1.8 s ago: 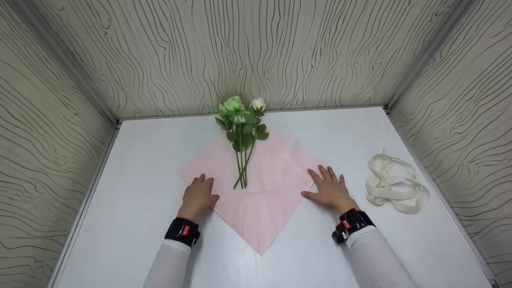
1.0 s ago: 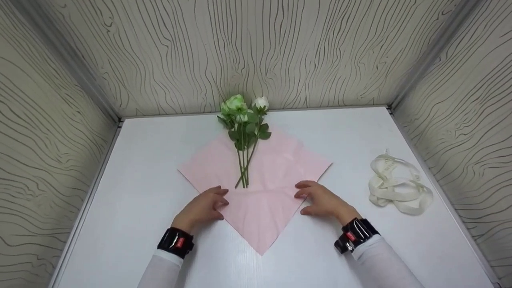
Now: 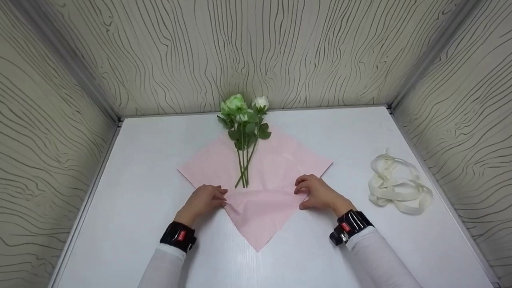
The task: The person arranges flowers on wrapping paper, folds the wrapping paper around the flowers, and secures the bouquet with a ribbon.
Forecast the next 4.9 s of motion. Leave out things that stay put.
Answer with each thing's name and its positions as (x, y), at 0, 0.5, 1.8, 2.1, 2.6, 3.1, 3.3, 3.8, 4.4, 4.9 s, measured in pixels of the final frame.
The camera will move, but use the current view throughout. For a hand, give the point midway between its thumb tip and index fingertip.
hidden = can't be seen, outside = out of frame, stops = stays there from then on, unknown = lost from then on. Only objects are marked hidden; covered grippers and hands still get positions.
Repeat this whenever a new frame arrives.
pink and purple wrapping paper: (257, 175) (257, 173) (256, 164) stops
left hand: (233, 209) (234, 206) (245, 197) (255, 203) (259, 204) (257, 205) (258, 205) (255, 205) (223, 207) (257, 204)
right hand: (303, 207) (305, 195) (298, 185) (282, 191) (268, 202) (298, 199) (311, 197) (282, 200) (302, 198) (269, 202)

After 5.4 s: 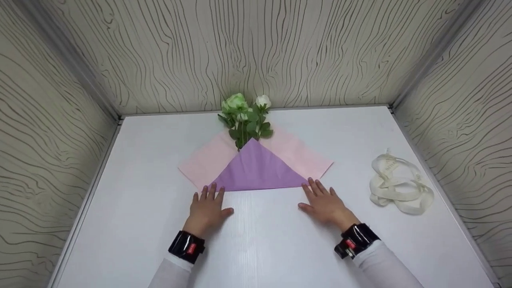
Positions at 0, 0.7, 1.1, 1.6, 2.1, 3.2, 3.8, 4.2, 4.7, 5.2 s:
pink and purple wrapping paper: (257, 164) (256, 163) (256, 164) (257, 167) (257, 165) (261, 175) (262, 180) stops
bunch of green and white roses: (246, 126) (246, 126) (246, 126) (246, 128) (248, 126) (248, 135) stops
left hand: (234, 205) (230, 197) (243, 184) (244, 190) (247, 184) (262, 197) (249, 200) (217, 197) (215, 196) (205, 184)
right hand: (308, 200) (302, 195) (286, 182) (288, 187) (287, 185) (292, 196) (274, 200) (264, 206) (266, 205) unknown

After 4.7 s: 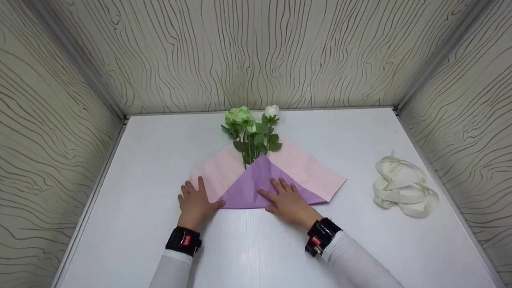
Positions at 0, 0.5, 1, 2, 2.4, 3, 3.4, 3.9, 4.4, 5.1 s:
pink and purple wrapping paper: (265, 179) (266, 179) (268, 178) (277, 177) stops
left hand: (218, 196) (208, 184) (237, 195) (259, 196) (246, 195) (246, 187) (246, 189) (246, 196) stops

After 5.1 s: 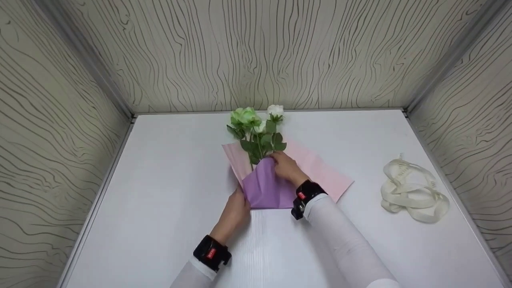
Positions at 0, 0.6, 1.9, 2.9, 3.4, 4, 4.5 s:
pink and purple wrapping paper: (278, 178) (281, 178) (286, 174) (287, 174) (289, 180) (292, 184) (291, 184)
left hand: (251, 196) (256, 194) (275, 196) (279, 198) (281, 211) (282, 217) (273, 200)
right hand: (279, 166) (281, 163) (301, 197) (298, 196) (299, 206) (279, 196) (278, 199)

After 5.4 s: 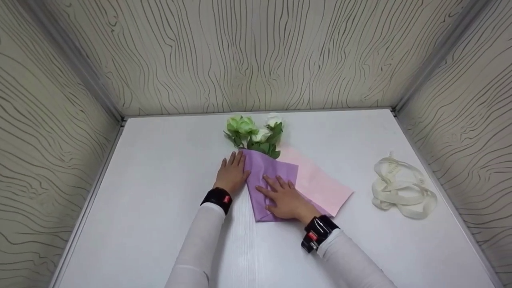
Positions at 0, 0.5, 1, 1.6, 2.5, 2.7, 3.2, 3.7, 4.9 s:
left hand: (253, 170) (255, 171) (255, 179) (260, 200) (264, 228) (263, 228) (263, 228) (264, 227) (255, 173)

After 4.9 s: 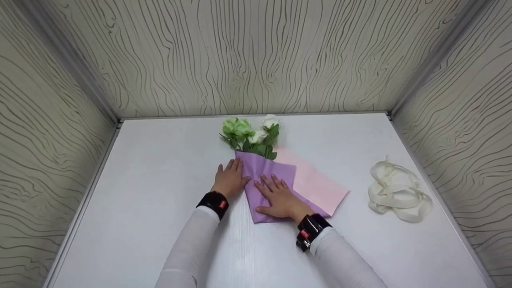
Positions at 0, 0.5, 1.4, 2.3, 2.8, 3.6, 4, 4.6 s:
pink and purple wrapping paper: (281, 186) (281, 186) (282, 186) (277, 179) (277, 179) (273, 174) stops
bunch of green and white roses: (252, 143) (252, 143) (252, 143) (246, 140) (245, 141) (240, 137) stops
left hand: (252, 175) (249, 173) (259, 218) (264, 217) (267, 216) (268, 211) stops

